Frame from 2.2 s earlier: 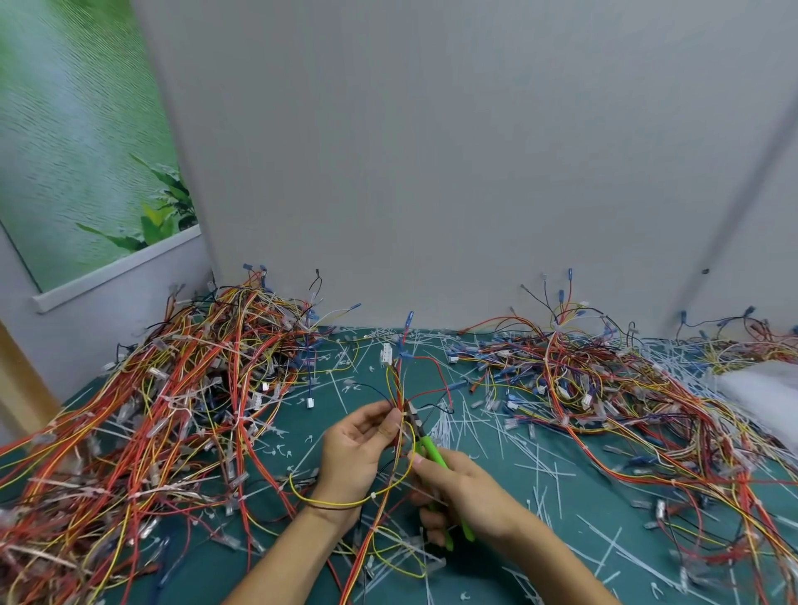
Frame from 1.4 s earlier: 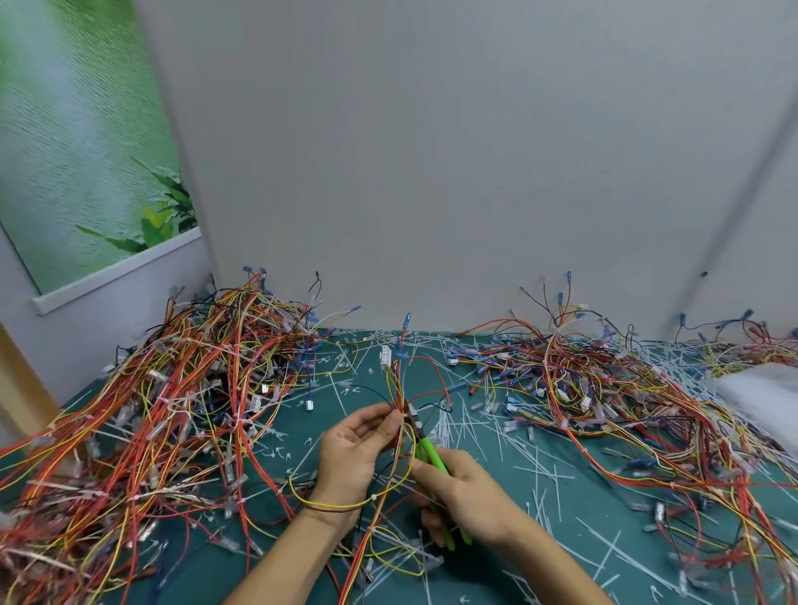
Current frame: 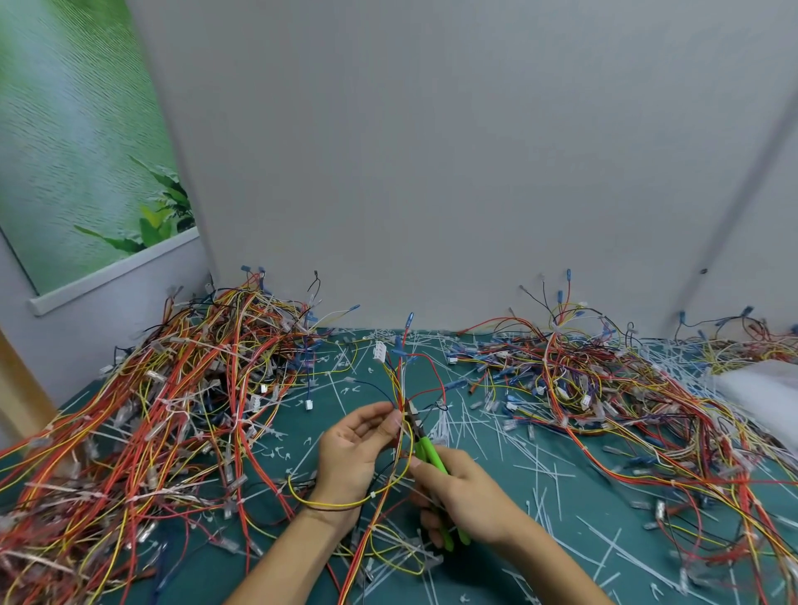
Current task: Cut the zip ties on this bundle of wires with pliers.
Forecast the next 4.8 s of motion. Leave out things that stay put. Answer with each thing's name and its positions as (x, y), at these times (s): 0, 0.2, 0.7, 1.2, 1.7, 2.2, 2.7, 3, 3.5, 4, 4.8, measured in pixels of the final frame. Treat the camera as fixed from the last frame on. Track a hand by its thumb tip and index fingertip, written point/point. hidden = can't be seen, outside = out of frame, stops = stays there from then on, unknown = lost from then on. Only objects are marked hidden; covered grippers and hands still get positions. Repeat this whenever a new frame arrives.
green-handled cutting pliers: (431, 455) (431, 455) (434, 453) (434, 453) (434, 454) (431, 456) (431, 453) (431, 453) (426, 459) (435, 462) (471, 427)
left hand: (396, 423)/(391, 409) (397, 424)/(392, 408) (397, 423)/(393, 409) (398, 424)/(393, 409) (398, 422)/(397, 413) (400, 423)/(394, 418) (399, 421)/(390, 413) (398, 420)/(387, 416) (389, 415)/(378, 414) (380, 414)/(368, 410) (389, 417)/(381, 401)
right hand: (404, 462)/(423, 477) (399, 463)/(416, 479) (405, 461)/(418, 479) (406, 460)/(420, 479) (406, 461)/(424, 481) (402, 465)/(413, 482) (400, 464)/(417, 479) (399, 467)/(411, 483) (401, 462)/(414, 485) (414, 469)/(409, 483) (418, 439)/(444, 413)

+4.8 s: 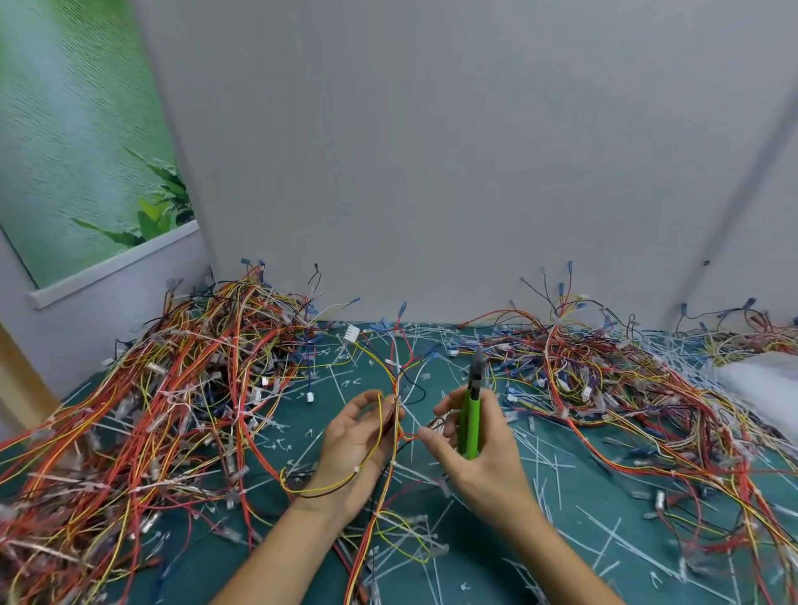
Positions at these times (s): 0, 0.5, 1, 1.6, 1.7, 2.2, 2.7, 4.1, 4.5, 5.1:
green-handled cutting pliers: (471, 418) (452, 424) (490, 408) (472, 413) (473, 413) (472, 412) (488, 396) (428, 442) stops
red, yellow and black wire bundle: (393, 453) (394, 451) (404, 455) (396, 455) (397, 455) (397, 454) (368, 446) (354, 442) (357, 443) (365, 445)
left hand: (390, 408)/(382, 393) (398, 411)/(388, 402) (435, 428)/(427, 425) (430, 447)/(421, 440) (438, 444)/(422, 437) (438, 445)/(425, 441) (404, 412)/(409, 403) (379, 389)/(389, 401) (376, 393)/(385, 414) (384, 399)/(390, 419)
right hand: (419, 430)/(445, 405) (421, 437)/(431, 424) (449, 417)/(462, 401) (426, 427)/(437, 419) (427, 427)/(436, 418) (430, 426)/(436, 412) (475, 416)/(448, 385) (422, 465)/(406, 453) (415, 475)/(421, 485) (420, 465)/(418, 467)

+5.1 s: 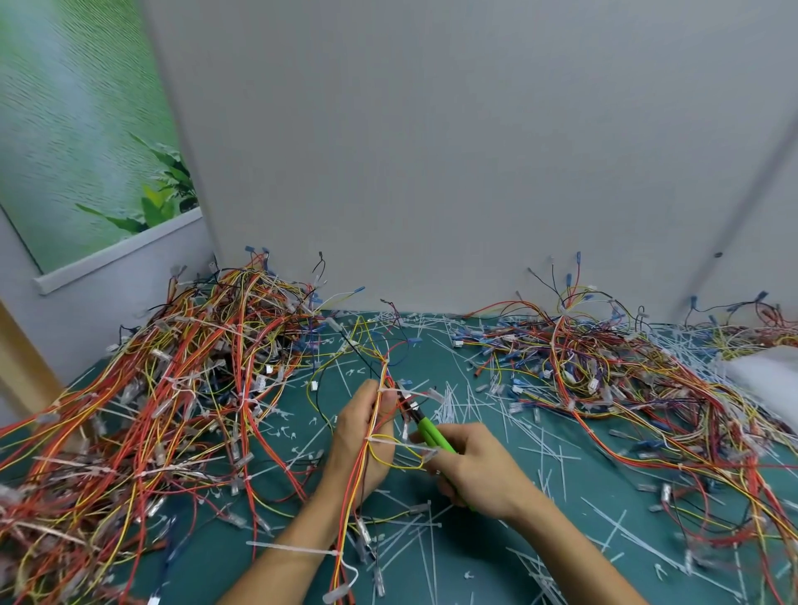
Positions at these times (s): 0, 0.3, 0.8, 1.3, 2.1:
left hand: (389, 388)/(395, 408) (396, 392)/(399, 405) (400, 392)/(398, 408) (400, 390)/(402, 407) (403, 397)/(399, 416)
right hand: (424, 455)/(422, 457) (419, 449)/(425, 462) (418, 446)/(414, 456) (423, 452)/(430, 469) (418, 446)/(431, 471)

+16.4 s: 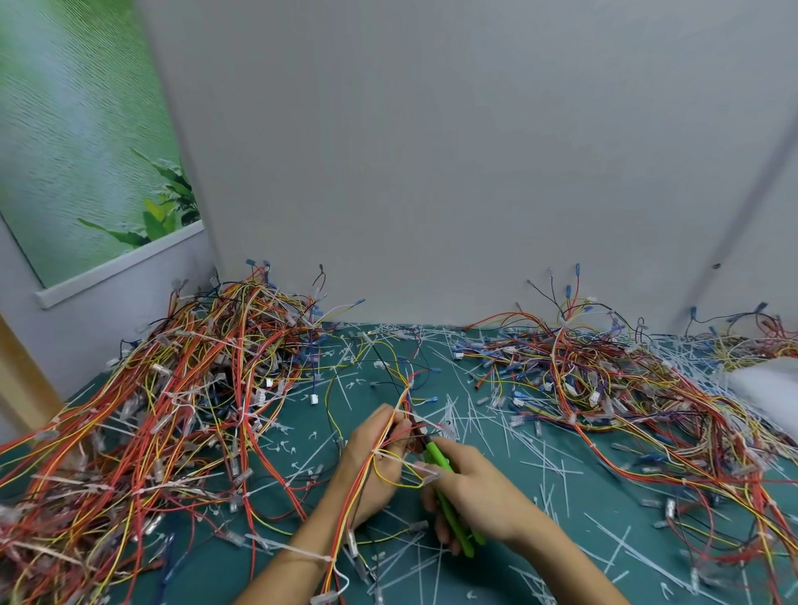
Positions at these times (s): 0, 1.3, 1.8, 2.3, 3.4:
green-handled cutting pliers: (444, 474) (442, 475) (452, 459) (493, 415) (478, 412)
red, yellow and black wire bundle: hidden hidden hidden (374, 454) (390, 453)
right hand: (412, 466)/(414, 469) (414, 472)/(420, 474) (429, 445)/(425, 448) (495, 392)/(458, 378) (450, 435)/(449, 398)

